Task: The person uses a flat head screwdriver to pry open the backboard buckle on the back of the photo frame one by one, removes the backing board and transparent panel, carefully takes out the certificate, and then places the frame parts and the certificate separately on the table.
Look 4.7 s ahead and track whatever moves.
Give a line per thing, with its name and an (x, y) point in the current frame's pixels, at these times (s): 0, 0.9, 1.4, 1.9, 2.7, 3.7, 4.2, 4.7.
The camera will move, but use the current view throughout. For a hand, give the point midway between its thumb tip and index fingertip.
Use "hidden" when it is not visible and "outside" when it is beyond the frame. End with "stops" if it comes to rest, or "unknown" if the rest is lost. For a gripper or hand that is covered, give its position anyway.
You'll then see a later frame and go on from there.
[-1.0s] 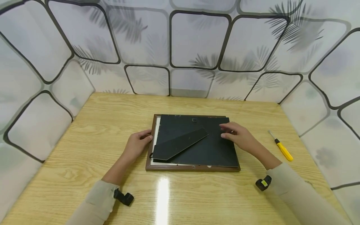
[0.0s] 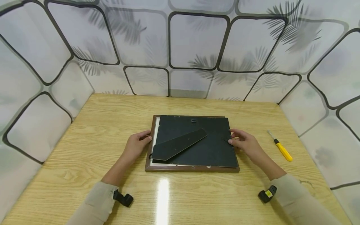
black backing board with stand: (194, 141) (198, 139) (202, 139) (210, 133) (242, 129) (258, 130) (250, 125) (251, 125)
brown wooden photo frame with clear panel: (192, 169) (192, 169) (192, 169) (192, 169) (192, 169) (186, 149) (182, 150) (181, 150)
white paper certificate: (156, 130) (156, 130) (156, 130) (156, 130) (156, 130) (186, 148) (182, 149) (182, 149)
left hand: (152, 134) (151, 134) (151, 134) (152, 134) (153, 134) (147, 138) (143, 139) (143, 139)
right hand: (229, 135) (232, 134) (235, 135) (247, 136) (275, 144) (281, 149) (264, 145) (260, 144)

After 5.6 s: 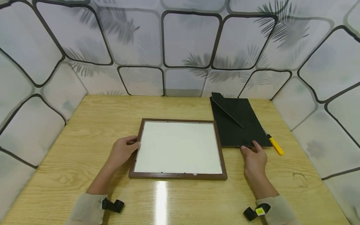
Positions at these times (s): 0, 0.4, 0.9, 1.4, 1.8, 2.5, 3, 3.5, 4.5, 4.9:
right hand: (248, 143) (249, 143) (250, 143) (239, 141) (224, 145) (222, 147) (223, 146) (202, 146) (171, 152) (171, 153)

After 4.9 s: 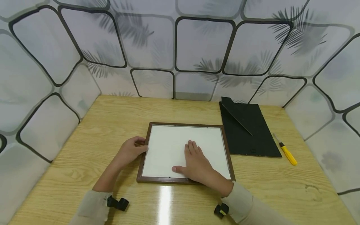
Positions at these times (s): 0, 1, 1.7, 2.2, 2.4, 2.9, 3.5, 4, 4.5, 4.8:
white paper certificate: (185, 151) (186, 149) (187, 149) (187, 150) (188, 148) (191, 148) (197, 143) (216, 134) (226, 136) (230, 136)
right hand: (180, 155) (180, 153) (167, 162) (163, 164) (166, 158) (184, 140) (205, 137) (237, 133) (249, 142) (256, 143)

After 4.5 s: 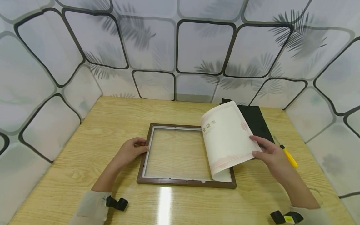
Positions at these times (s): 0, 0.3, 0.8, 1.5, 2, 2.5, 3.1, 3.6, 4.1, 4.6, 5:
brown wooden photo frame with clear panel: (187, 154) (187, 154) (187, 154) (187, 154) (187, 154) (187, 154) (188, 155) (187, 157) (187, 161) stops
white paper certificate: (226, 137) (231, 138) (237, 139) (247, 124) (246, 102) (225, 119) (216, 124) (213, 117) (210, 116) (200, 116) (191, 115)
right hand: (250, 144) (256, 145) (267, 144) (279, 129) (272, 110) (258, 126) (249, 131) (243, 123) (241, 120) (230, 119) (219, 119)

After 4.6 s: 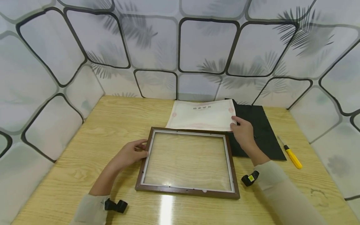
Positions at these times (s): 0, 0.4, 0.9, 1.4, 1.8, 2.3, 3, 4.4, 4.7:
white paper certificate: (202, 116) (193, 115) stops
right hand: (232, 119) (222, 118) (218, 122) (218, 124) (219, 125) (219, 125) (220, 129) (187, 185) (186, 191)

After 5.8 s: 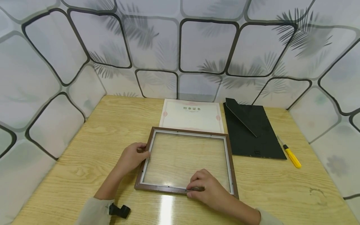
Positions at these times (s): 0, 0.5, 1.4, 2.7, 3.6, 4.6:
left hand: (149, 149) (149, 148) (149, 145) (149, 140) stops
right hand: (186, 193) (186, 193) (186, 192) (187, 185) (169, 174) (141, 175)

